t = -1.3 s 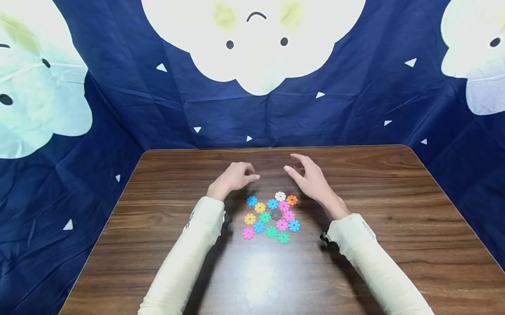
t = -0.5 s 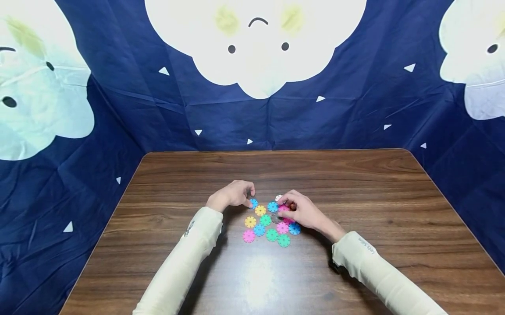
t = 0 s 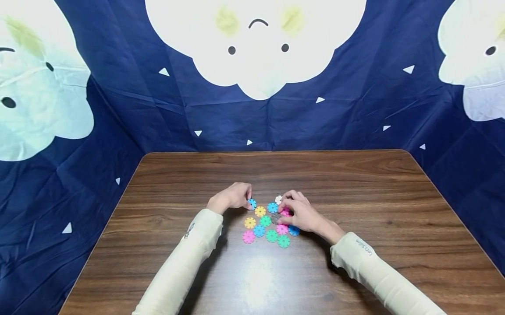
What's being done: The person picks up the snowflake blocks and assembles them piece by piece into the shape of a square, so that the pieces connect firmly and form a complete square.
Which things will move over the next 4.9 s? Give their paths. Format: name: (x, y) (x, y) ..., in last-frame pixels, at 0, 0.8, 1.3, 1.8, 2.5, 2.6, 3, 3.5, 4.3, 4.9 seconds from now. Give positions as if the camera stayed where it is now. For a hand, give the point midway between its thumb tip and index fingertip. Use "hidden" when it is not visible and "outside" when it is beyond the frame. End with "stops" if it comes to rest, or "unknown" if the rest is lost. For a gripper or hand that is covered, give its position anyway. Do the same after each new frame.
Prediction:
blue snowflake block: (252, 204) (262, 193) (271, 195) (273, 198) (270, 199) (269, 197) (260, 193) (259, 192) (263, 195) (266, 197)
brown snowflake block: (276, 219) (280, 197) (280, 194) (280, 197) (277, 197) (277, 196) (269, 191) (268, 191) (271, 194) (274, 197)
left hand: (244, 204) (255, 193) (263, 193) (266, 196) (264, 197) (263, 195) (254, 191) (253, 190) (256, 193) (260, 195)
right hand: (272, 219) (278, 199) (278, 194) (277, 198) (272, 199) (273, 197) (288, 197) (289, 203) (286, 197) (280, 199)

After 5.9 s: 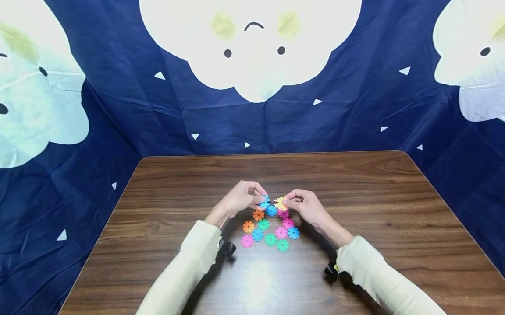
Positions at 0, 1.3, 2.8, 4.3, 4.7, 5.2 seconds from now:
blue snowflake block: (264, 202) (259, 199) (256, 197) (256, 200) stops
brown snowflake block: (272, 202) (267, 198) (264, 195) (264, 199) stops
orange-yellow snowflake block: (281, 203) (275, 199) (272, 195) (272, 199) stops
left hand: (259, 200) (253, 197) (249, 194) (250, 197) stops

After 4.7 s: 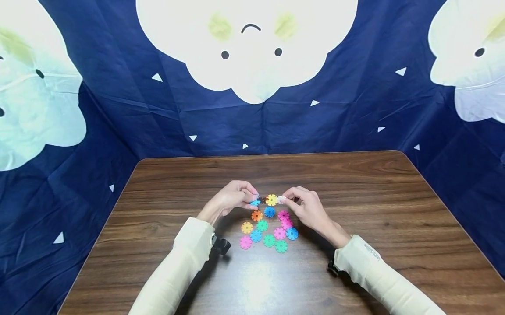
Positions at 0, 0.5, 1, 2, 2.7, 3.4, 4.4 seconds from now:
blue snowflake block: (256, 201) (255, 202) (255, 204) (254, 198) (254, 190) stops
brown snowflake block: (264, 199) (263, 200) (263, 202) (262, 199) (262, 189) hidden hidden
left hand: (250, 199) (250, 199) (249, 200) (249, 195) (261, 194) stops

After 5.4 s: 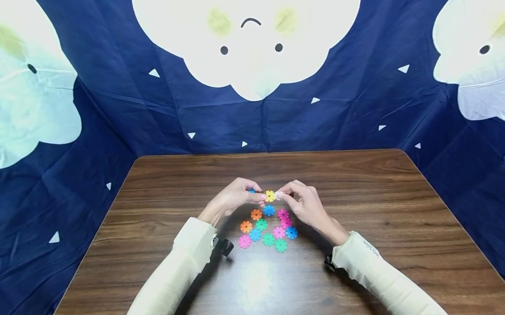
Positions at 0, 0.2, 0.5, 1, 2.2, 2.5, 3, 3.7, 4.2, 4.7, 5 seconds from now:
blue snowflake block: (251, 191) (252, 190) (251, 190) (248, 188) (247, 188) (246, 188) (249, 190) (252, 192) (249, 212) (257, 227) (250, 221)
brown snowflake block: (260, 192) (261, 191) hidden hidden hidden hidden (258, 192) (260, 193) (258, 208) (262, 219) (255, 213)
orange-yellow snowflake block: (270, 196) (270, 195) (269, 195) (265, 191) (263, 191) (264, 193) (267, 196) (269, 197) (267, 204) (267, 211) (260, 205)
white snowflake block: (279, 195) (279, 194) (278, 194) (275, 191) (272, 188) (273, 192) (275, 196) (278, 197) (275, 198) (271, 201) (263, 195)
pink snowflake block: (282, 214) (282, 214) (282, 214) (282, 214) (285, 193) (285, 193) (285, 197) (287, 198) (283, 195) (276, 193) (266, 188)
right hand: (271, 195) (271, 194) (271, 195) (276, 189) (279, 196) (279, 192) (279, 196) (280, 197) (274, 192) (271, 189) (279, 217)

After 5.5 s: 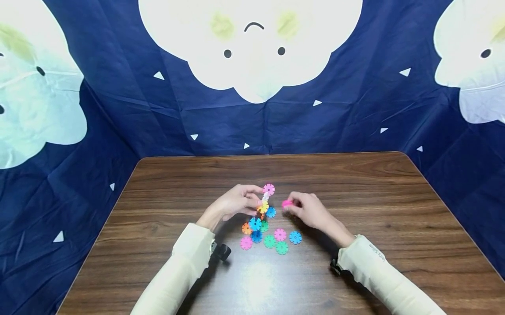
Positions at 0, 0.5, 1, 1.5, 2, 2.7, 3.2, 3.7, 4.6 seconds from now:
blue snowflake block: (256, 224) (261, 227) (267, 230) (267, 236) (268, 239) (265, 236) (264, 232) (259, 238) (262, 244)
brown snowflake block: (259, 215) (264, 218) (268, 221) (269, 225) (268, 228) (265, 226) (263, 224) (259, 229) (262, 234)
orange-yellow snowflake block: (263, 207) (268, 209) (271, 211) (269, 215) (269, 218) (266, 216) (263, 213) (260, 219) (263, 224)
white snowflake block: (266, 198) (270, 200) (272, 201) (271, 206) (270, 208) (266, 207) (262, 203) (260, 209) (263, 214)
pink snowflake block: (269, 189) (272, 191) (274, 193) (272, 197) (272, 200) (267, 199) (263, 196) (261, 201) (264, 206)
pink snowflake block: (287, 204) (283, 191) (284, 193) (282, 197) (281, 199) (277, 197) (272, 195) (270, 200) (273, 204)
blue snowflake block: (295, 237) (295, 237) (295, 237) (295, 237) (295, 237) (295, 237) (295, 237) (292, 223) (284, 205)
left hand: (257, 199) (262, 202) (263, 202) (263, 199) (263, 203) (260, 201) (255, 199) (253, 204) (256, 209)
right hand: (279, 210) (276, 194) (276, 195) (275, 199) (275, 201) (275, 205) (288, 237) (286, 227) (276, 203)

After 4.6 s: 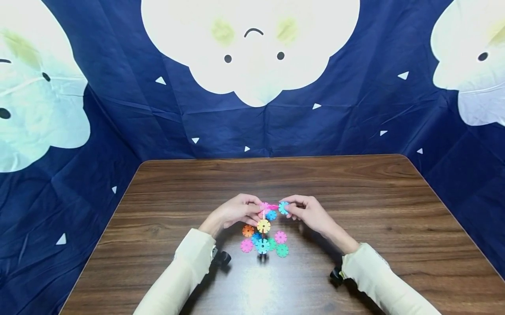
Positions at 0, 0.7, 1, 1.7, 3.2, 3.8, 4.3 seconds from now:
blue snowflake block: (263, 246) (265, 249) (264, 248) (253, 239) stops
brown snowflake block: (263, 236) (265, 239) (264, 238) (253, 230) stops
orange-yellow snowflake block: (264, 226) (266, 229) (264, 227) (253, 220) stops
white snowflake block: (264, 216) (266, 218) (264, 217) (253, 210) stops
pink snowflake block: (264, 208) (267, 210) (264, 209) (255, 203) stops
pink snowflake block: (273, 207) (275, 210) (273, 208) (262, 202) (262, 203) stops
blue snowflake block: (284, 207) (284, 211) (282, 209) (271, 201) (271, 203) stops
pink snowflake block: (280, 237) (280, 237) (280, 237) (280, 237) (283, 209) stops
left hand: (256, 212) (260, 212) (257, 212) (247, 206) stops
right hand: (276, 206) (276, 207) (273, 204) (272, 228) (278, 211) stops

